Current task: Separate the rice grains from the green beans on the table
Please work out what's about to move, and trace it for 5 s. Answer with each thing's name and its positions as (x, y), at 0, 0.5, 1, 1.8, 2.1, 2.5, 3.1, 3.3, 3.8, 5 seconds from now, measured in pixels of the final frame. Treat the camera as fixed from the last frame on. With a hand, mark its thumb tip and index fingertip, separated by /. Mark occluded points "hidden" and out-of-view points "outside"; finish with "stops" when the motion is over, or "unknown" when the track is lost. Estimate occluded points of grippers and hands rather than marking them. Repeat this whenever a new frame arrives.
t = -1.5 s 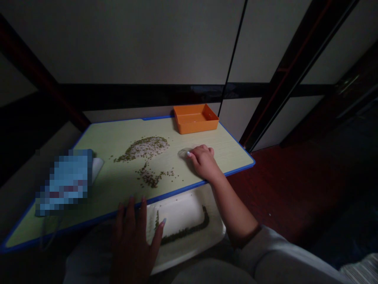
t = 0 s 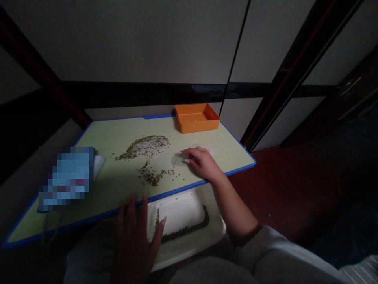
clear plastic protractor: (179, 159) (178, 162) (177, 162) (176, 165) (176, 164) (177, 165) (177, 166) (177, 167) (173, 166) (171, 178)
right hand: (187, 160)/(181, 154) (186, 162)/(179, 157) (186, 161)/(179, 156) (183, 163)/(182, 162) (183, 164)/(182, 163) (184, 164)/(182, 162) (184, 164)/(182, 163) (183, 165)/(182, 164) (179, 168)/(179, 163) (174, 177)/(172, 170)

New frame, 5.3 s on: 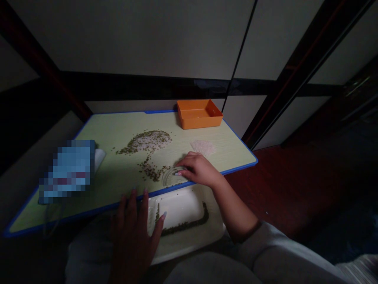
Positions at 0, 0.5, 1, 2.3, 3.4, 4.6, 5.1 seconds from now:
right hand: (176, 175)/(174, 170) (176, 174)/(174, 168) (177, 171)/(175, 169) (179, 173)/(176, 173) (179, 173)/(179, 175) (178, 181)/(192, 181) (179, 181)/(192, 181)

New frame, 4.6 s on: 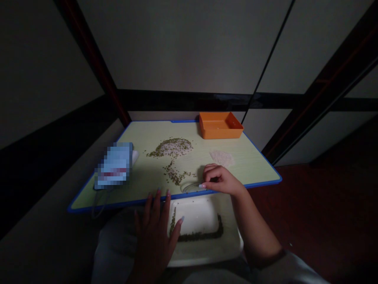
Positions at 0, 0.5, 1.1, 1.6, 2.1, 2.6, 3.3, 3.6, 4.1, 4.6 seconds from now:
clear plastic protractor: (191, 185) (192, 184) (191, 184) (199, 167) (204, 170) stops
right hand: (200, 187)/(212, 189) (200, 187)/(212, 189) (201, 184)/(211, 189) (208, 167)/(215, 176) (210, 169)/(221, 177) (209, 169)/(222, 177) (210, 168)/(223, 176) (210, 169)/(222, 176) stops

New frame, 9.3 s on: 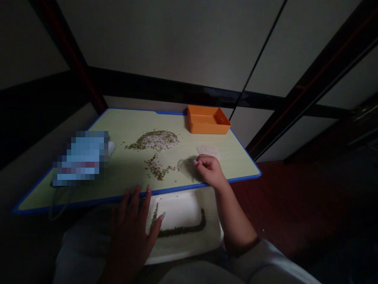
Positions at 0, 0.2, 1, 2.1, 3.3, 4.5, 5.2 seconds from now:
clear plastic protractor: (187, 164) (187, 164) (187, 164) (183, 162) (180, 171) stops
right hand: (194, 162)/(204, 171) (194, 162)/(204, 171) (194, 162)/(204, 170) (194, 156)/(192, 161) (188, 166)/(188, 171) stops

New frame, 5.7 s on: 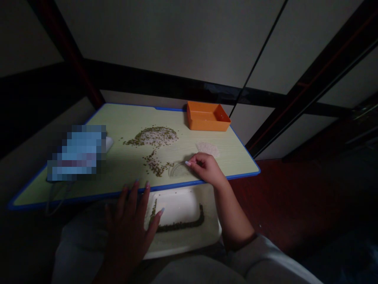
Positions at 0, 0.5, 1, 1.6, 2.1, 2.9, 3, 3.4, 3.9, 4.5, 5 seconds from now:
clear plastic protractor: (178, 169) (180, 165) (183, 162) (184, 161) (180, 158) (202, 148) (202, 148) (187, 147) (167, 154) (165, 153) (162, 150)
right hand: (186, 163)/(190, 169) (188, 163)/(195, 169) (192, 162)/(198, 168) (193, 160)/(198, 166) (189, 157)/(193, 164) (207, 146)/(207, 151) (208, 145)/(208, 151) (195, 147)/(196, 152) (172, 157)/(174, 158) (170, 155)/(173, 158) (166, 150)/(170, 153)

